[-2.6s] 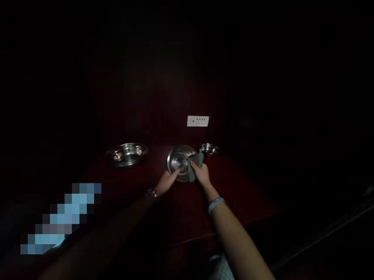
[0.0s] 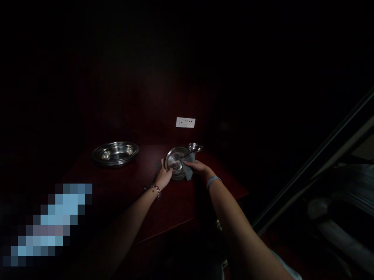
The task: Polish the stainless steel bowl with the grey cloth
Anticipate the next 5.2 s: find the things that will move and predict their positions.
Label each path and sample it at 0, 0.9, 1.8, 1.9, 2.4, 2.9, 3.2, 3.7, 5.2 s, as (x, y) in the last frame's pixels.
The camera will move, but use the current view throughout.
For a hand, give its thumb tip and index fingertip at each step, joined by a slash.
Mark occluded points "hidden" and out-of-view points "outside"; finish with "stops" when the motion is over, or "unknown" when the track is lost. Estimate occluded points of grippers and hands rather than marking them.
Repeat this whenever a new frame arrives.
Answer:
grey cloth: (188, 166) (183, 165) (181, 168) (181, 170) (186, 168) (185, 169) (186, 170) (191, 167) (189, 168)
left hand: (172, 166)/(167, 159) (162, 159)/(163, 156) (167, 161)/(167, 160) (167, 161)/(167, 162) (167, 160)/(165, 153) (173, 166)/(171, 159) (167, 159)/(168, 156) (176, 169)/(167, 156) (171, 166)/(167, 159)

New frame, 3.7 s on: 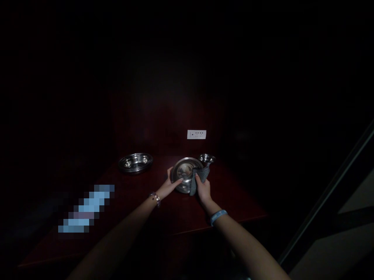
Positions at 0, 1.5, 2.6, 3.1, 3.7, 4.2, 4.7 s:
stainless steel bowl: (186, 174) (184, 175) (188, 171) (180, 161) (177, 170) (182, 176) (185, 169)
grey cloth: (198, 177) (197, 178) (198, 178) (198, 177) (198, 176) (193, 175) (189, 185)
left hand: (182, 178)/(176, 166) (178, 175)/(176, 169) (178, 183)/(186, 183) (179, 171)/(181, 171) (168, 164)/(175, 163) (175, 168)/(182, 168) (173, 171)/(180, 171)

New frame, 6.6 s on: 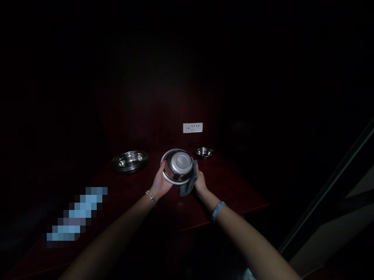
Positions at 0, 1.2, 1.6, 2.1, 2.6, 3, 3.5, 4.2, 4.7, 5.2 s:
stainless steel bowl: (178, 166) (192, 166) (190, 166) (183, 171) (191, 166) (184, 167) (176, 179) (185, 169) (178, 169) (175, 177)
grey cloth: (190, 182) (199, 179) (198, 180) (196, 183) (200, 179) (195, 180) (194, 185) (196, 181) (190, 182) (191, 182)
left hand: (165, 160)/(170, 157) (176, 167)/(180, 167) (179, 169)/(183, 169) (170, 165)/(173, 165) (176, 168)/(180, 168) (172, 165)/(173, 167) (167, 163)/(170, 168) (171, 166)/(174, 168) (167, 163)/(169, 166) (166, 161)/(170, 166)
right hand: (196, 162)/(188, 168) (209, 165)/(200, 169) (207, 164)/(198, 168) (201, 164)/(194, 168) (207, 164)/(200, 166) (201, 164)/(193, 166) (194, 166)/(187, 173) (199, 164)/(193, 166) (194, 166)/(190, 171) (192, 167)/(187, 174)

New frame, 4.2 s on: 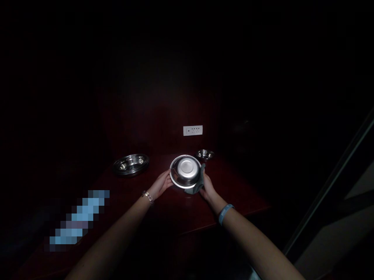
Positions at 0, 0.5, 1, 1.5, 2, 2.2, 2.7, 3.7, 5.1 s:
stainless steel bowl: (186, 171) (180, 171) (176, 179) (181, 176) (179, 174) (177, 179) (179, 180) (178, 178) (178, 177)
left hand: (172, 169)/(175, 171) (168, 166)/(170, 169) (167, 164)/(171, 169) (169, 166)/(172, 167) (167, 164)/(171, 167) (168, 164)/(171, 168) (170, 165)/(172, 170) (167, 164)/(170, 170) (167, 162)/(168, 171)
right hand: (200, 166)/(194, 168) (194, 168)/(191, 174) (193, 169)/(188, 176) (197, 167)/(191, 170) (196, 168)/(190, 172) (194, 168)/(189, 174) (195, 167)/(191, 173) (198, 167)/(192, 172) (198, 169)/(197, 172)

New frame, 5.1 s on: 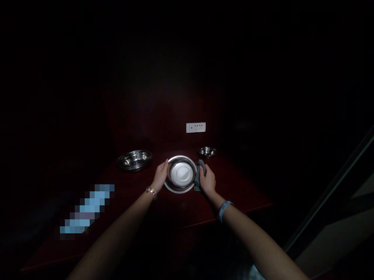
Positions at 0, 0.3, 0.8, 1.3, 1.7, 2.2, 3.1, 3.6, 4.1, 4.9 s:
stainless steel bowl: (181, 173) (180, 173) (178, 172) (179, 170) (178, 172) (179, 173) (179, 172) (177, 173) (176, 167) (180, 172)
grey cloth: (199, 175) (201, 174) (187, 170) (180, 171) (182, 168) (185, 167) (189, 168) (188, 167) (180, 173) (182, 169)
right hand: (201, 166)/(199, 169) (206, 164)/(203, 166) (191, 171)/(186, 163) (173, 183)/(167, 171) (175, 177)/(171, 165) (186, 169)/(185, 157) (191, 171)/(191, 161) (191, 171)/(190, 160) (177, 189)/(168, 179) (173, 180)/(168, 168)

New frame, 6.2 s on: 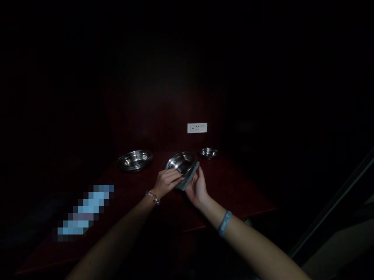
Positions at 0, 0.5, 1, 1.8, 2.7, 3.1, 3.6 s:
grey cloth: (188, 177) (189, 175) (192, 177) (197, 176) (195, 172) (195, 170) (195, 174)
left hand: (183, 177)/(181, 179) (181, 175)/(184, 173) (183, 180)/(185, 180) (179, 167)/(173, 157) (176, 168)/(173, 164) (176, 169)/(173, 163) (176, 169)/(173, 159)
right hand: (197, 164)/(186, 164) (195, 166)/(191, 164) (191, 171)/(191, 172) (195, 171)/(196, 169) unknown

